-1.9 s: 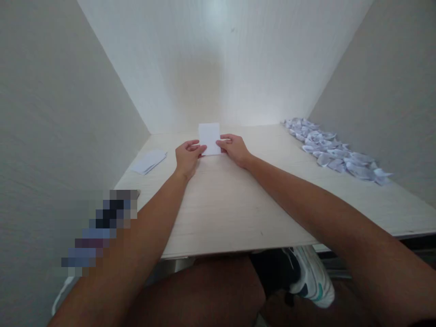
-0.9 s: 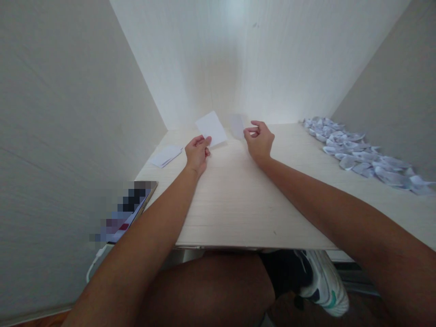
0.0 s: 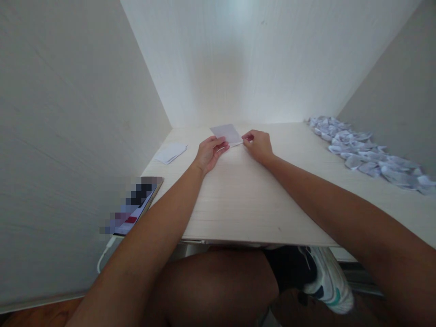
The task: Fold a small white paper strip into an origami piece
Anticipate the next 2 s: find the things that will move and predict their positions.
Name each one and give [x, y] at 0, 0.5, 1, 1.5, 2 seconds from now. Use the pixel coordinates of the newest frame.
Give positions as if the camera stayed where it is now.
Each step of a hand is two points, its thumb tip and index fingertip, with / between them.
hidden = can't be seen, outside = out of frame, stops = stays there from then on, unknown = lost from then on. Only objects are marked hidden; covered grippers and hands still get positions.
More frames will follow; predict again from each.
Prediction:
right hand: [246, 139]/[242, 138] [253, 141]/[250, 145] [255, 151]/[253, 149] [256, 152]/[255, 151] [253, 153]/[251, 153]

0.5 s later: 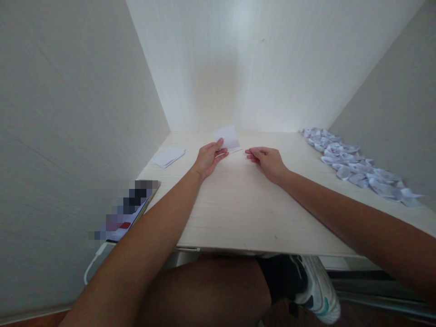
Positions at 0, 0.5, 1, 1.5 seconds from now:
right hand: [250, 149]/[247, 152] [253, 159]/[251, 157] [253, 160]/[252, 159] [250, 160]/[248, 161]

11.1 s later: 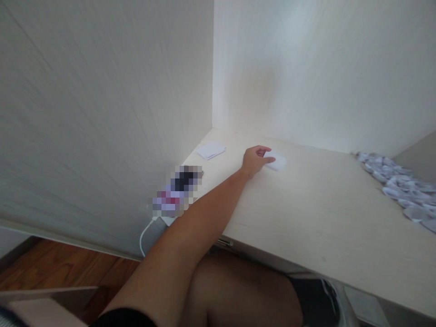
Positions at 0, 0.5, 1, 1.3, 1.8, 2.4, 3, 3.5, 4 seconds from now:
small white paper sheet: [275, 161] [276, 161] [276, 164] [293, 172] [288, 186] [286, 187] [288, 186] [290, 186] [292, 187]
left hand: [277, 159]/[272, 150] [275, 148]/[272, 146] [277, 150]/[273, 147] [298, 168]/[286, 160] [289, 182]/[279, 173] [284, 182]/[278, 175] [283, 183]/[277, 176] [288, 183]/[279, 175] [287, 184]/[280, 177]

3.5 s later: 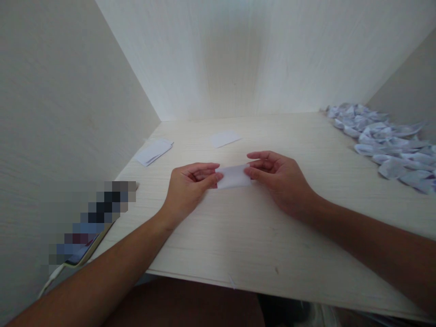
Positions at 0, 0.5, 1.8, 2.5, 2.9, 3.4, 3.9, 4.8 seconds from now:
small white paper sheet: [234, 176] [234, 177] [234, 183] [233, 182] [231, 182] [232, 182] [234, 186] [242, 196]
left hand: [227, 174]/[219, 166] [227, 176]/[219, 168] [227, 180]/[223, 172] [226, 178]/[221, 171] [226, 177]/[219, 168] [225, 174]/[219, 169] [226, 178]/[222, 172] [238, 190]/[232, 177]
right hand: [243, 169]/[246, 158] [243, 164]/[245, 159] [242, 169]/[244, 165] [241, 167]/[244, 166] [241, 172]/[242, 167] [241, 173]/[243, 166] [239, 179]/[239, 171] [238, 190]/[233, 178]

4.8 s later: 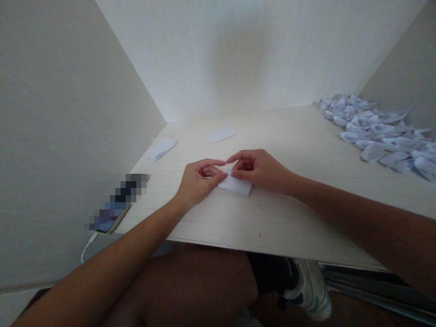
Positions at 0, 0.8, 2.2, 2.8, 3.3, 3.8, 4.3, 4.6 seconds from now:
small white paper sheet: [234, 180] [239, 184] [242, 174] [241, 173] [242, 170] [240, 172] [239, 169] [239, 167]
left hand: [231, 174]/[226, 164] [236, 179]/[230, 169] [232, 172]/[227, 163] [236, 175]/[231, 164] [239, 175]/[233, 161] [241, 179]/[233, 161] stops
right hand: [231, 174]/[228, 166] [227, 173]/[226, 162] [232, 160]/[235, 149] [232, 160]/[235, 148] [231, 159]/[236, 147] [231, 160]/[235, 147] [233, 156]/[237, 145] [235, 153]/[240, 142]

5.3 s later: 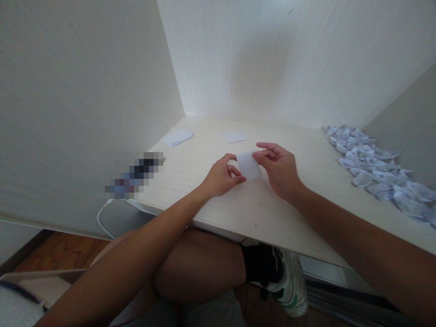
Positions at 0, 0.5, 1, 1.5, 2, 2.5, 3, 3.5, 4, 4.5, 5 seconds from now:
small white paper sheet: [249, 165] [257, 170] [236, 160] [235, 161] [235, 161] [235, 159] [238, 157] [240, 162] [242, 164] stops
left hand: [245, 180]/[239, 162] [248, 173]/[252, 166] [237, 153]/[231, 159] [236, 158]/[221, 157] [234, 160]/[230, 157] [235, 168]/[233, 163] [239, 167]/[234, 163] [240, 165]/[235, 156] [242, 166]/[236, 157] stops
right hand: [252, 154]/[256, 145] [250, 158]/[254, 154] [249, 156]/[245, 154] [243, 168]/[236, 167] [242, 169]/[235, 165] [241, 167]/[238, 166] [240, 165]/[241, 169] [242, 164]/[246, 167] [243, 163]/[250, 159] [241, 167]/[243, 156] [242, 164]/[242, 158]

